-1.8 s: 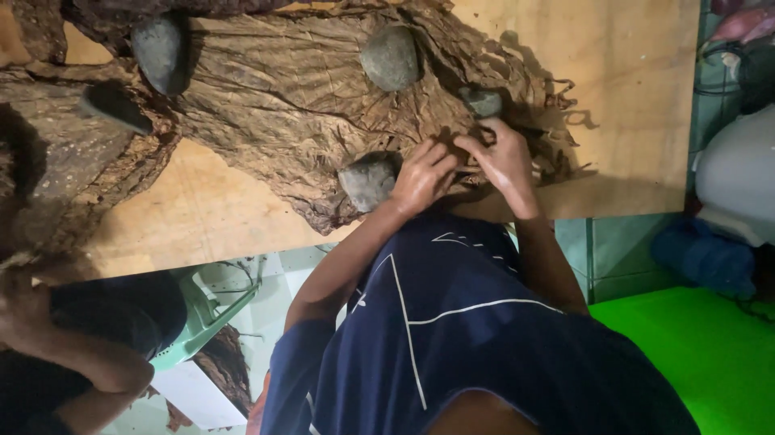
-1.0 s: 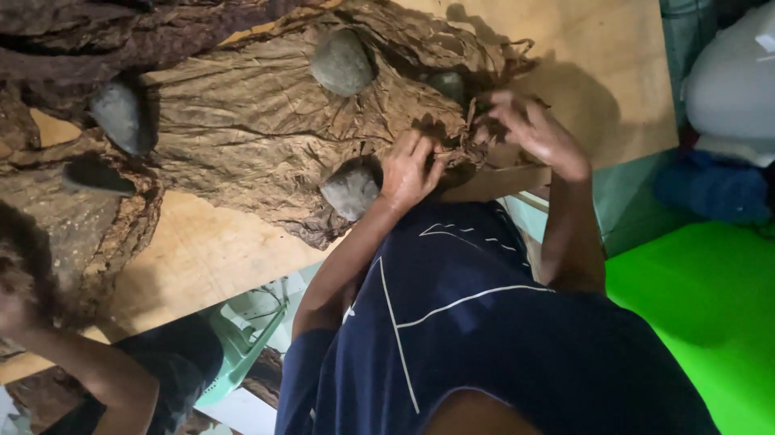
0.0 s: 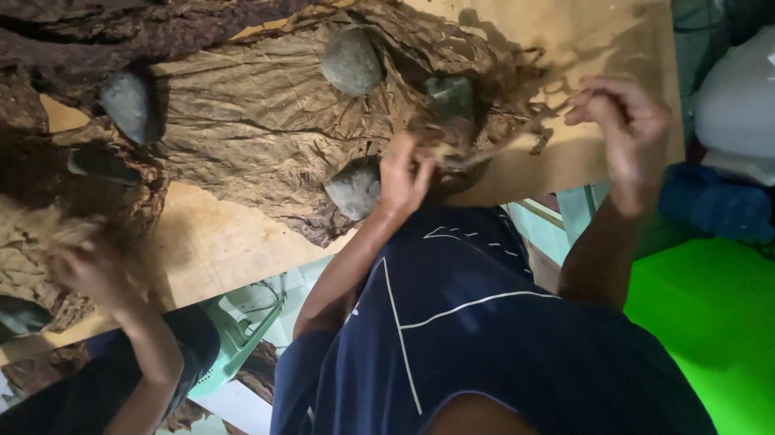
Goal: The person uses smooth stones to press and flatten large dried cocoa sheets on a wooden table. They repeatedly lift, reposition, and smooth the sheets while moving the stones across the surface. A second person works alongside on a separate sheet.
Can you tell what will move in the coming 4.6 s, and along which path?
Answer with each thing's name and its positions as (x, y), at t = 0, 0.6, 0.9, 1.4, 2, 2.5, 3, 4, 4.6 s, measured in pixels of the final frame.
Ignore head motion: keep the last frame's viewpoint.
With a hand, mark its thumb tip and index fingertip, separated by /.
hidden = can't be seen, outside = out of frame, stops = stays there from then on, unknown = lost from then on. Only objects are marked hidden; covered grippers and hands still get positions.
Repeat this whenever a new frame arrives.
greenish angular stone: (449, 97) (450, 96) (482, 125) (584, 101) (580, 123) (473, 151) (441, 119) (455, 121) (447, 124)
wide wrinkled tan dried leaf: (291, 124) (289, 125) (289, 126) (293, 125) (286, 124) (287, 123) (286, 121) (291, 129) (238, 139)
left hand: (429, 151)/(428, 139) (398, 135)/(394, 138) (432, 147)/(425, 148) (467, 163)/(484, 134) (421, 109)/(448, 90) (462, 79)/(471, 71) (469, 74)/(486, 77) (436, 94)/(441, 88) (449, 141)/(426, 86)
right hand: (578, 103)/(575, 89) (434, 156)/(442, 82) (464, 149)/(493, 85) (561, 132)/(632, 74) (567, 166)/(620, 99) (472, 190)/(490, 127) (427, 154)/(434, 106) (512, 107)/(522, 102) (449, 125)/(448, 98)

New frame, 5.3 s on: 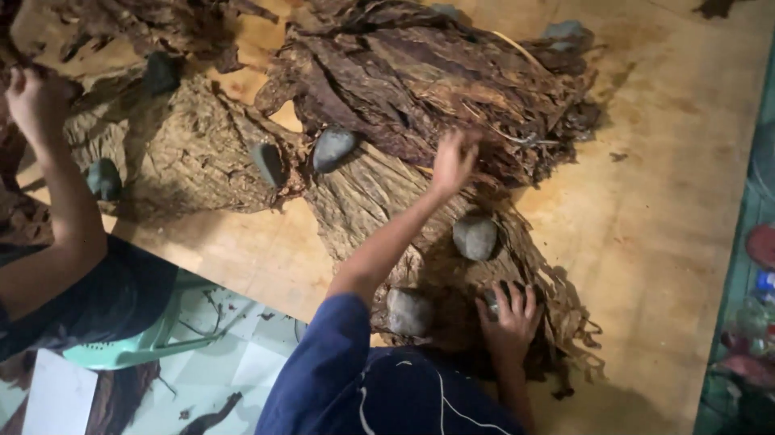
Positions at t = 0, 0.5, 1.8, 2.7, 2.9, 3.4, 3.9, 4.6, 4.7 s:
broad brown dried leaf: (442, 91) (442, 91) (449, 88) (477, 78) (485, 75) (450, 99) (419, 121) (381, 136) (394, 141)
left hand: (474, 147)/(474, 140) (437, 106)/(444, 89) (486, 109)/(481, 122) unknown
right hand: (480, 300)/(494, 286) (482, 295)/(495, 282) (479, 297)/(494, 283) (486, 296)/(496, 282) (483, 294)/(494, 283) (479, 297)/(491, 284) (493, 296)/(498, 288) (444, 185)/(449, 179) (450, 195)/(458, 183)

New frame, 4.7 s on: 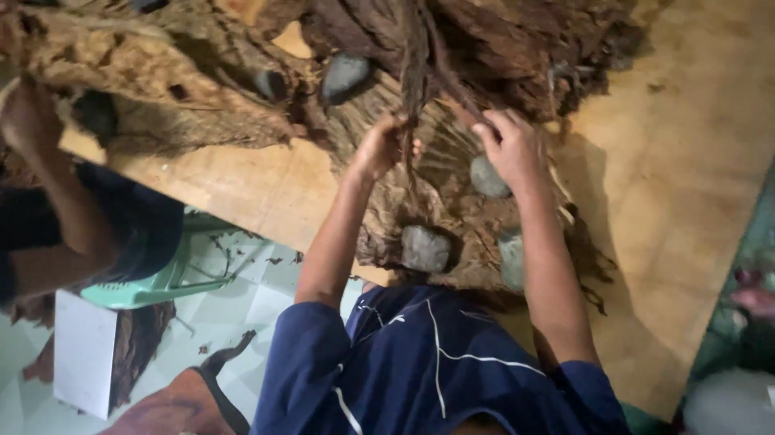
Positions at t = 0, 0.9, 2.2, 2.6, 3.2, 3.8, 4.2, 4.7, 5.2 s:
broad brown dried leaf: (412, 66) (363, 119) (428, 170) (453, 182) (399, 195) (406, 195) (400, 209) (403, 210) (394, 211)
narrow dark brown dried leaf: (448, 66) (672, 188) (646, 215) stops
left hand: (407, 113)/(410, 110) (408, 161)/(400, 139) (468, 218)/(461, 210) (445, 223)/(444, 222) (366, 206)/(389, 197) (405, 212)/(411, 206) (390, 201)/(375, 192) (374, 208)/(372, 201) (367, 215)/(370, 215)
right hand: (474, 126)/(483, 113) (689, 196)/(688, 197) (484, 207)/(488, 208) (509, 202)/(508, 202) (451, 258)/(433, 252) (428, 191)/(433, 187) (414, 219)/(418, 206) (432, 231)/(431, 203) (401, 204)/(403, 200)

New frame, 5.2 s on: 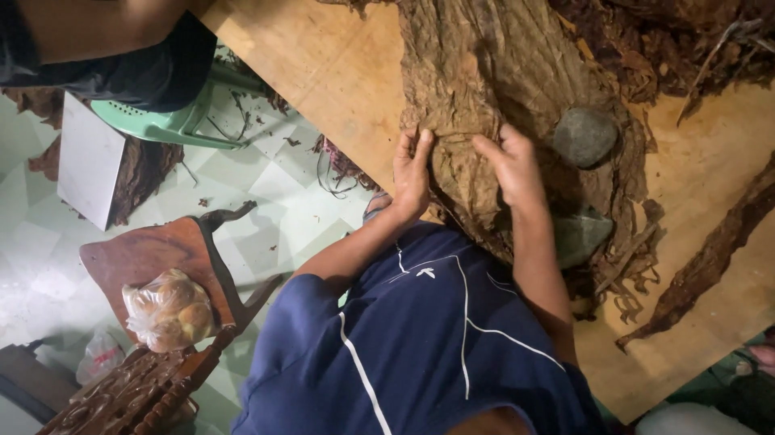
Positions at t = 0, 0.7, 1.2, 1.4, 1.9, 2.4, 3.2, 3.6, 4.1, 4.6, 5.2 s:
broad brown dried leaf: (460, 139) (464, 153) (471, 155) (472, 158) (467, 149) (467, 145) (466, 138) (494, 125) (478, 131) (490, 130) (471, 119)
left hand: (427, 132)/(429, 133) (428, 124)/(438, 128) (449, 133)/(433, 91) (455, 136)/(449, 112) (423, 123)/(427, 124) (448, 93)/(449, 84) (465, 94)/(463, 88) (482, 153)/(473, 127) (444, 96)/(442, 84) (436, 69)/(430, 76) (470, 150)/(440, 121)
right hand: (473, 134)/(477, 130) (481, 160)/(480, 131) (509, 139)/(516, 104) (465, 127)/(468, 126) (510, 109)/(509, 103) (505, 111)/(506, 104) (476, 104)/(484, 94) (516, 70)/(522, 66) (509, 102)/(521, 91) (544, 90)/(550, 84) (493, 146)/(502, 146)

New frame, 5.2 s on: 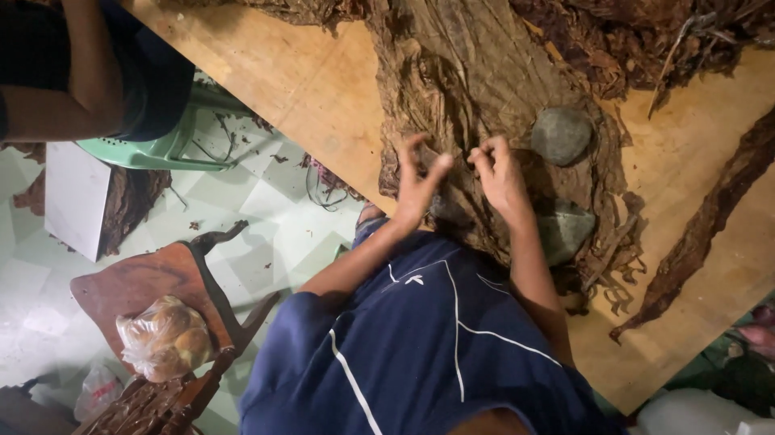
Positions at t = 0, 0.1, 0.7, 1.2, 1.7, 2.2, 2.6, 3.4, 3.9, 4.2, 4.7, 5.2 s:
broad brown dried leaf: (448, 127) (448, 129) (501, 142) (560, 133) (457, 92) (466, 94) (486, 83) (476, 71) (464, 62) (476, 63) (485, 88) (491, 101)
left hand: (448, 157)/(418, 130) (470, 170)/(434, 129) (451, 168)/(452, 124) (454, 197)/(466, 128) (392, 142)/(391, 93) (400, 135)/(398, 88) (499, 101)/(483, 55) (513, 125)/(493, 80) (511, 109)/(500, 53) (515, 104)/(499, 50) (518, 106)/(501, 55) (523, 129)/(512, 75)
right hand: (472, 151)/(481, 151) (473, 152)/(487, 148) (547, 153)/(559, 148) (693, 137)/(694, 133) (519, 63)/(532, 51) (526, 69)/(541, 82) (519, 82)/(538, 83) (516, 85)/(535, 76) (515, 46)/(526, 42) (555, 54)/(566, 37) (521, 151)/(529, 156) (560, 145)/(563, 148)

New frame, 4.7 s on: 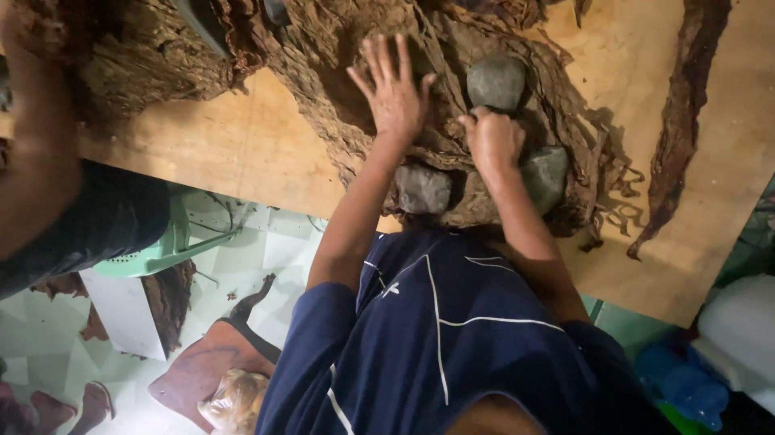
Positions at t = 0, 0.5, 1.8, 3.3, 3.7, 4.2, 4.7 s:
round gray stone: (496, 82) (496, 82) (488, 85) (475, 114) (481, 94) (490, 82) (468, 83)
broad brown dried leaf: (400, 73) (411, 83) (400, 89) (396, 93) (394, 96) (398, 92) (405, 99)
left hand: (438, 75)/(398, 36) (457, 93)/(419, 48) (479, 130)/(471, 91) (470, 137)/(474, 104) (392, 103)/(401, 78) (378, 122)/(343, 84) (390, 135)/(352, 103)
right hand: (463, 116)/(473, 116) (493, 96)/(499, 96) (470, 98)/(507, 63) (488, 108)/(492, 73) (499, 79)/(497, 60) (492, 78)/(503, 45) (463, 92)/(486, 52)

